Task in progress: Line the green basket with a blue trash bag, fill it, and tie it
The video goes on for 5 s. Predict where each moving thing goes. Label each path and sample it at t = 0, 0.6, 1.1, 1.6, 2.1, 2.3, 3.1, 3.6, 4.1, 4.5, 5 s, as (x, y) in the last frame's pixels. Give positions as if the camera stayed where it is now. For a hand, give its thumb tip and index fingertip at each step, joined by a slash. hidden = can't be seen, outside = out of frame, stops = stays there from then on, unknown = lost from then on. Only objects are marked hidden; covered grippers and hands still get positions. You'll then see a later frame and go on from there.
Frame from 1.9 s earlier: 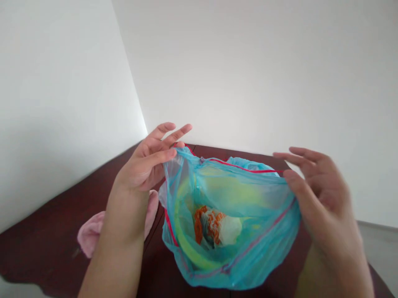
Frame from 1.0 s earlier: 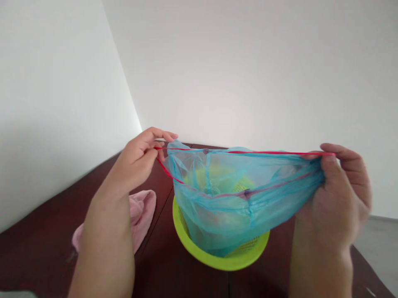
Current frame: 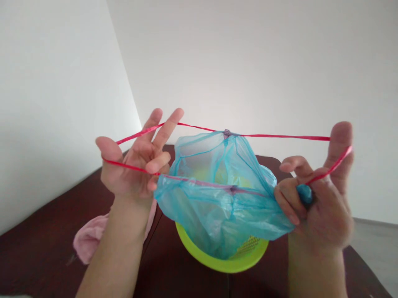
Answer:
blue drawstring trash bag: (224, 197) (225, 204) (229, 203) (215, 228) (219, 240) (222, 240) (212, 233) (205, 210) (209, 204) (219, 217) (211, 247)
left hand: (108, 130)/(157, 112) (114, 125)/(164, 112) (159, 127)/(170, 118) (231, 213)/(220, 144) (250, 223)/(243, 167) (254, 224)/(248, 167) outside/(223, 198) (90, 113)/(122, 136) (141, 130)/(147, 111) (170, 133)/(195, 129) (247, 244)/(247, 185)
right hand: (314, 167)/(325, 130) (305, 160)/(287, 141) (317, 164)/(339, 144) (231, 184)/(280, 137) (252, 183)/(240, 155) (259, 187)/(240, 157) (292, 183)/(268, 233) (313, 158)/(292, 181) (337, 163)/(351, 124) (319, 170)/(352, 130) (221, 228)/(194, 207)

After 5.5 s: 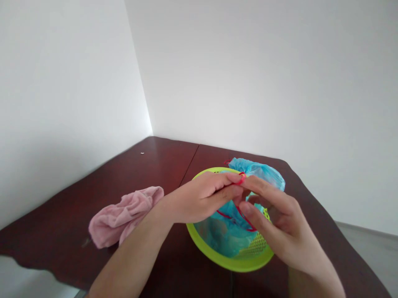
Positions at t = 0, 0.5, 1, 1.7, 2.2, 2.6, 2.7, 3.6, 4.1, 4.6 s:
blue drawstring trash bag: (229, 225) (229, 231) (232, 216) (233, 232) (243, 243) (254, 215) (247, 211) (228, 230) (239, 204) (237, 140)
left hand: (250, 196)/(238, 209) (249, 197)/(230, 227) (223, 152)/(241, 162) (229, 205)/(245, 206) (249, 217)/(291, 225) unknown
right hand: (238, 205)/(233, 182) (244, 194)/(241, 185) (261, 206)/(262, 211) (257, 207)/(239, 188) (268, 205)/(258, 226) (310, 156)/(300, 177) (305, 152)/(297, 168) (226, 207)/(225, 181) (273, 169)/(268, 173) (258, 107)/(261, 81)

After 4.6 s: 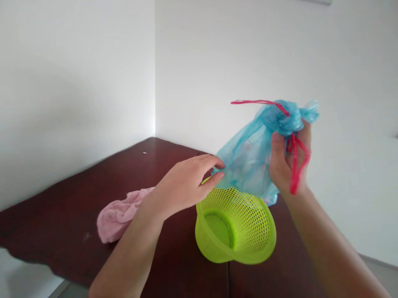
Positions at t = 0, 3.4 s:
blue drawstring trash bag: (258, 153) (216, 172)
pink towel: (121, 214) (229, 265)
left hand: (221, 174)/(224, 171) outside/(196, 248)
right hand: (276, 133)/(279, 116) outside/(231, 266)

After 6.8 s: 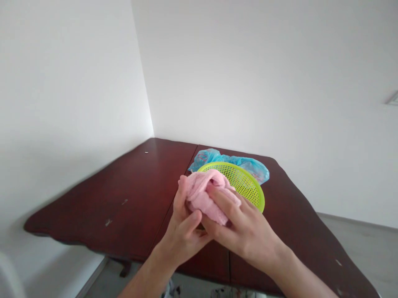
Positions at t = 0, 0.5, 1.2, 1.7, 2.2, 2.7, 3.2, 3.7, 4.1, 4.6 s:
blue drawstring trash bag: (250, 168) (250, 168) (250, 168) (260, 179) (252, 172) (237, 163) (234, 160) (236, 165) (231, 163) (227, 162)
pink towel: (210, 195) (175, 195) (146, 195) stops
right hand: (212, 219)/(199, 216) (212, 233)/(192, 227) (246, 180)/(246, 170) (253, 199)/(249, 179) (243, 173)/(242, 172) (230, 159)/(229, 159) (233, 155)/(237, 151) (225, 161)/(227, 157) (229, 157)/(232, 163) (232, 154)/(235, 160)

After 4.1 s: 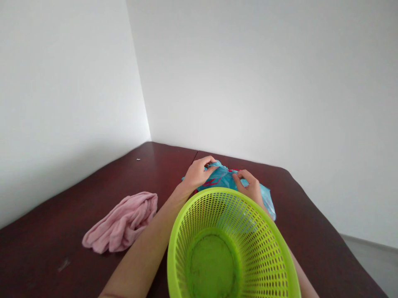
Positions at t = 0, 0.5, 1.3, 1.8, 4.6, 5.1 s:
blue drawstring trash bag: (236, 182) (230, 180) (229, 179) (231, 180) (266, 198) (301, 223)
left hand: (217, 166)/(216, 166) (219, 171)/(219, 165) (215, 162)/(212, 160) (209, 165)/(219, 164) unknown
right hand: (233, 174)/(237, 182) (238, 170)/(241, 177) (229, 180)/(232, 183) (248, 172)/(248, 176) (318, 196)/(313, 210) unknown

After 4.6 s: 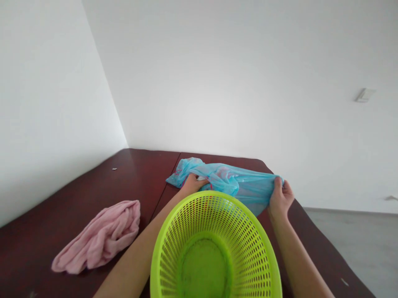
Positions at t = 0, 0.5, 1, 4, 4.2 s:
blue drawstring trash bag: (239, 185) (269, 201) (294, 215) (300, 245) (300, 245)
white and orange plastic bag: hidden (200, 158) (162, 143) (178, 180) (177, 182)

